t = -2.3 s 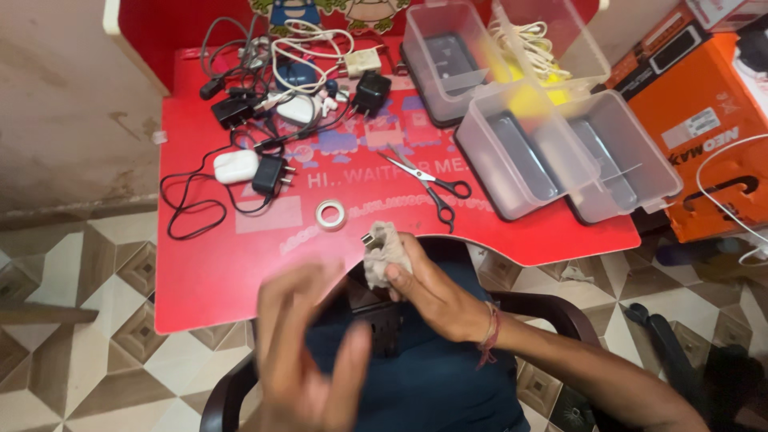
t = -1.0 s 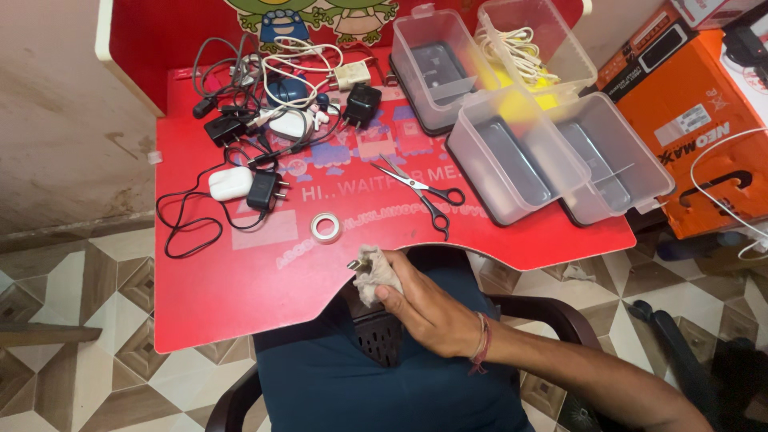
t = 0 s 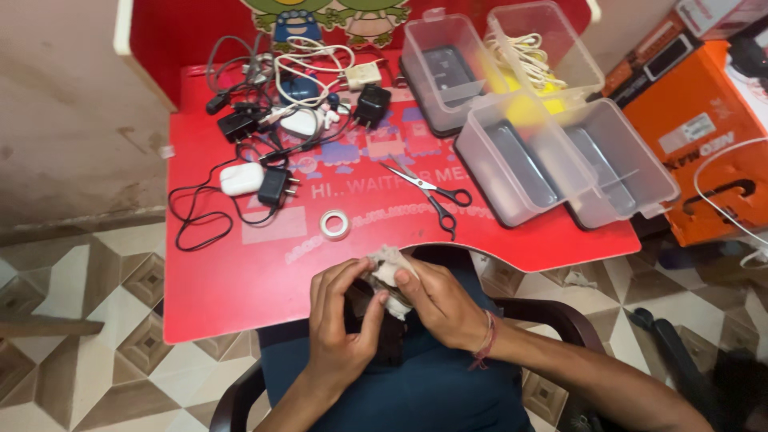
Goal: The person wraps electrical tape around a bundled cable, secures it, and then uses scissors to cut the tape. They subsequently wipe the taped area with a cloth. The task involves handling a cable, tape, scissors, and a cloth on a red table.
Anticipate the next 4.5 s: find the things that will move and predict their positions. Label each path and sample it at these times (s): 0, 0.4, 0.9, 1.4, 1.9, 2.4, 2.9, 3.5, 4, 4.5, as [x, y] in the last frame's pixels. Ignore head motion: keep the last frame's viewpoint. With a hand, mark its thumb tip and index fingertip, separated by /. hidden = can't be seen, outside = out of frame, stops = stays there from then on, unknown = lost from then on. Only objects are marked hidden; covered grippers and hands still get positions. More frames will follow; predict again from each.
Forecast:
beige cloth: [391, 276] [379, 283] [382, 294] [377, 284] [401, 248] [421, 227] [360, 315] [351, 315] [350, 291] [365, 297]
bundled gold cable: [373, 274] [360, 284] [360, 290] [345, 289] [367, 278] [368, 273] [355, 319] [333, 338] [342, 307] [359, 295]
left hand: [383, 292]/[364, 263] [364, 290]/[356, 261] [365, 300]/[360, 277] [357, 293]/[346, 279] [354, 287]/[337, 280] [359, 287]/[345, 280] [378, 327]/[369, 310] [367, 331]/[344, 300] [338, 310]/[324, 283] [349, 297]/[349, 279]
right hand: [399, 275]/[380, 265] [382, 296]/[368, 268] [384, 300]/[374, 283] [384, 292]/[368, 272] [414, 260]/[384, 248] [448, 237]/[422, 223] [378, 323]/[351, 286] [370, 339]/[352, 307] [371, 319]/[371, 300] [369, 311]/[368, 289]

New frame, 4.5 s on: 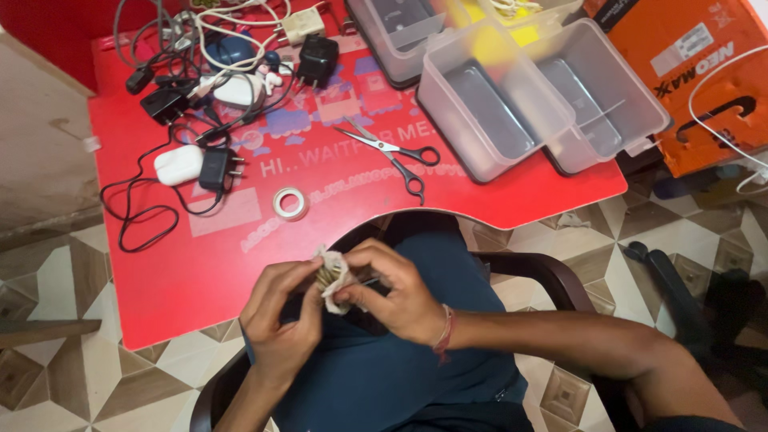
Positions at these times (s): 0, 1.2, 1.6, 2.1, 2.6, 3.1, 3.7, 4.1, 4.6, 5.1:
beige cloth: [335, 278] [337, 279] [362, 256] [344, 257] [345, 306] [348, 251] [354, 284] [341, 287] [373, 198] [334, 70]
bundled gold cable: [328, 277] [297, 268] [315, 257] [302, 278] [317, 288] [316, 262] [328, 288] [301, 272] [310, 258] [313, 270]
left hand: [317, 279]/[313, 261] [282, 262]/[259, 251] [315, 276]/[278, 243] [322, 277]/[305, 266] [314, 285]/[303, 282] [323, 266]/[314, 238] [313, 289]/[331, 251] [310, 273]/[316, 241] [294, 257]/[294, 238] [302, 266]/[301, 241]
right hand: [340, 293]/[338, 269] [338, 290]/[330, 275] [352, 264]/[343, 244] [344, 274]/[340, 252] [352, 263]/[337, 307] [346, 282]/[338, 245] [348, 299]/[347, 281] [375, 301]/[329, 252] [381, 197]/[353, 152] [339, 304]/[324, 248]

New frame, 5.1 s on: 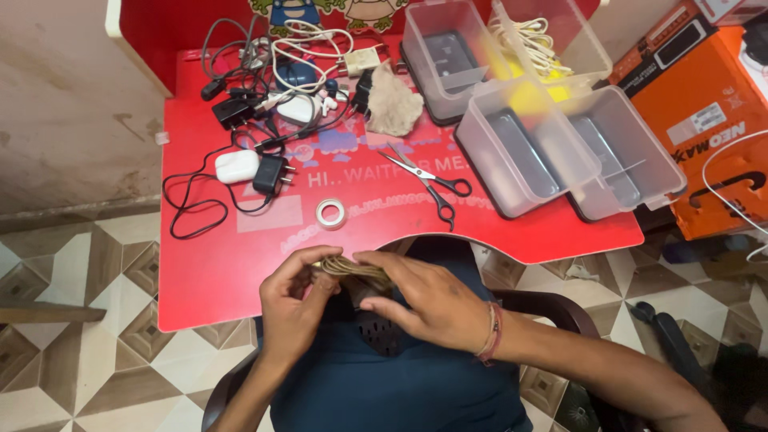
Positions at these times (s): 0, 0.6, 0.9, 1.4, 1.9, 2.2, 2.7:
bundled gold cable: [354, 270] [496, 94] [544, 35] [509, 56] [509, 56] [509, 56] hidden
white charger cable: [308, 54] [308, 54] [308, 54] [308, 54] [308, 54] [304, 53] [303, 27]
grey cable: [226, 46] [226, 46] [226, 46] [226, 46] [226, 46] [226, 46] [216, 18]
left hand: [336, 271]/[337, 249] [360, 275]/[353, 243] [359, 275]/[354, 245] [355, 276]/[355, 251] [356, 280]/[360, 261] stops
right hand: [371, 306]/[363, 254] outside/[582, 5] [562, 46]/[563, 36] [543, 56]/[552, 52] [310, 103]/[325, 87] [315, 96]/[321, 94] outside

